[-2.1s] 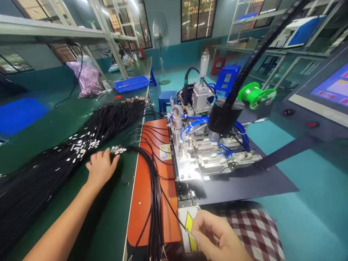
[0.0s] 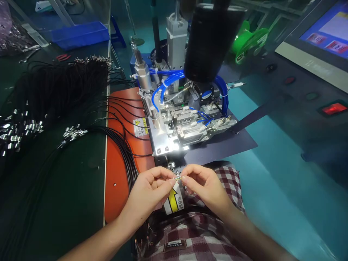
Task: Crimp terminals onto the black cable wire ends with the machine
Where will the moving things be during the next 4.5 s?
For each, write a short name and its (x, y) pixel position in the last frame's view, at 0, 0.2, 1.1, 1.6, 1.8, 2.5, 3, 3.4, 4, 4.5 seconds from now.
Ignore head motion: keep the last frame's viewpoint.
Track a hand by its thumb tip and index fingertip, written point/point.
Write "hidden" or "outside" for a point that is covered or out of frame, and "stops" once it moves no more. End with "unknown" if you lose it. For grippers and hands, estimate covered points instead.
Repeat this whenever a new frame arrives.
left hand: (178, 178)/(176, 182) (177, 179)/(176, 183) (180, 184)/(176, 188) (178, 182)/(175, 187) (176, 180)/(174, 185) (174, 178)/(172, 181) (178, 181)/(173, 183) (178, 187)/(176, 188) (177, 183)/(173, 186) (175, 181)/(173, 183)

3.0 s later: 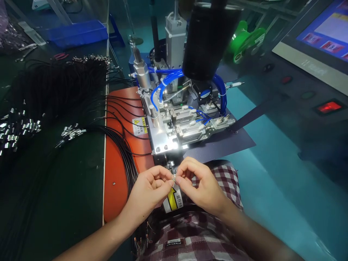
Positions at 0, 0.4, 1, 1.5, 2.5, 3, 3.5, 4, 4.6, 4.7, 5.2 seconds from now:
left hand: (176, 179)/(172, 181) (177, 185)/(175, 186) (175, 181)/(172, 184) (173, 179)/(172, 181) (173, 177)/(171, 178) (170, 173)/(169, 178) (173, 176)/(170, 178) (173, 173)/(171, 175) (171, 173)/(170, 178) (171, 173)/(170, 177) (174, 175)/(171, 181)

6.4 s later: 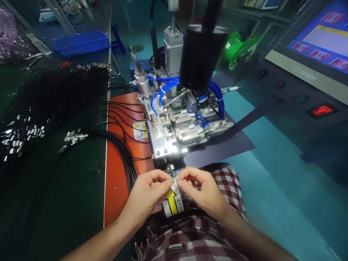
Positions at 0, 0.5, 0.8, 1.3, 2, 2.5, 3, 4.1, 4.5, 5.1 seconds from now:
left hand: (176, 179)/(172, 185) (176, 180)/(172, 187) (175, 179)/(171, 187) (176, 179)/(172, 183) (166, 173)/(170, 175) (163, 175)/(170, 172) stops
right hand: (178, 181)/(179, 185) (177, 180)/(180, 186) (176, 180)/(176, 182) (176, 177)/(180, 184) (175, 166)/(179, 171) (175, 165)/(178, 170) (175, 165)/(179, 170) stops

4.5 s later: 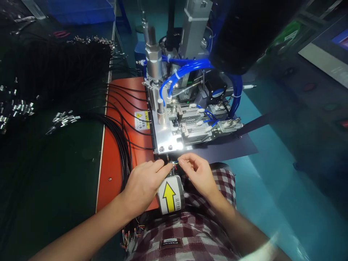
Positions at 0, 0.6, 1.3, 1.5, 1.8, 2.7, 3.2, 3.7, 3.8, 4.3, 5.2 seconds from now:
left hand: (164, 170)/(172, 165) (163, 170)/(171, 166) (164, 171)/(171, 167) (163, 170)/(170, 168) (163, 170)/(166, 170) (163, 170)/(165, 172) (161, 170)/(166, 172) (161, 170)/(166, 171) (159, 170)/(164, 171) (153, 181)/(165, 175) (160, 175)/(171, 167)
right hand: (179, 161)/(179, 164) (179, 161)/(179, 166) (179, 167)/(179, 174) (179, 164)/(180, 170) (179, 161)/(178, 165) (172, 161)/(173, 163) (177, 160)/(178, 164) stops

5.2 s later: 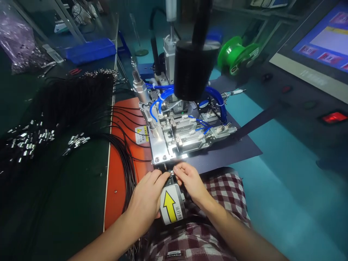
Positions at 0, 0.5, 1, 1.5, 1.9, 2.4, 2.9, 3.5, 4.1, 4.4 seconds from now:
black cable with stripped wire ends: (134, 173) (136, 194) (135, 194) (136, 192) (135, 190) (128, 183) (108, 196) stops
small bundle of black cables: (128, 161) (128, 161) (128, 161) (128, 161) (128, 161) (128, 161) (108, 172) (93, 184) (93, 194) (106, 194)
black cable with stripped wire ends: hidden hidden hidden hidden hidden hidden hidden hidden (122, 193) (137, 196)
left hand: (160, 185)/(170, 177) (138, 190)/(148, 185) (138, 201)/(154, 180) (141, 202)/(154, 181) (141, 202)/(154, 180) (146, 185)/(149, 169) (115, 195)/(109, 173) (107, 199)/(103, 179) (115, 209)/(110, 183) (130, 214)/(126, 185)
right hand: (173, 167)/(177, 174) (174, 168)/(176, 174) (173, 169)/(176, 175) (175, 168)/(178, 176) (188, 171)/(187, 180) (187, 176)/(191, 187) (195, 178)/(199, 189) (118, 211)/(108, 204) (129, 210)/(123, 209) (146, 205)/(137, 207)

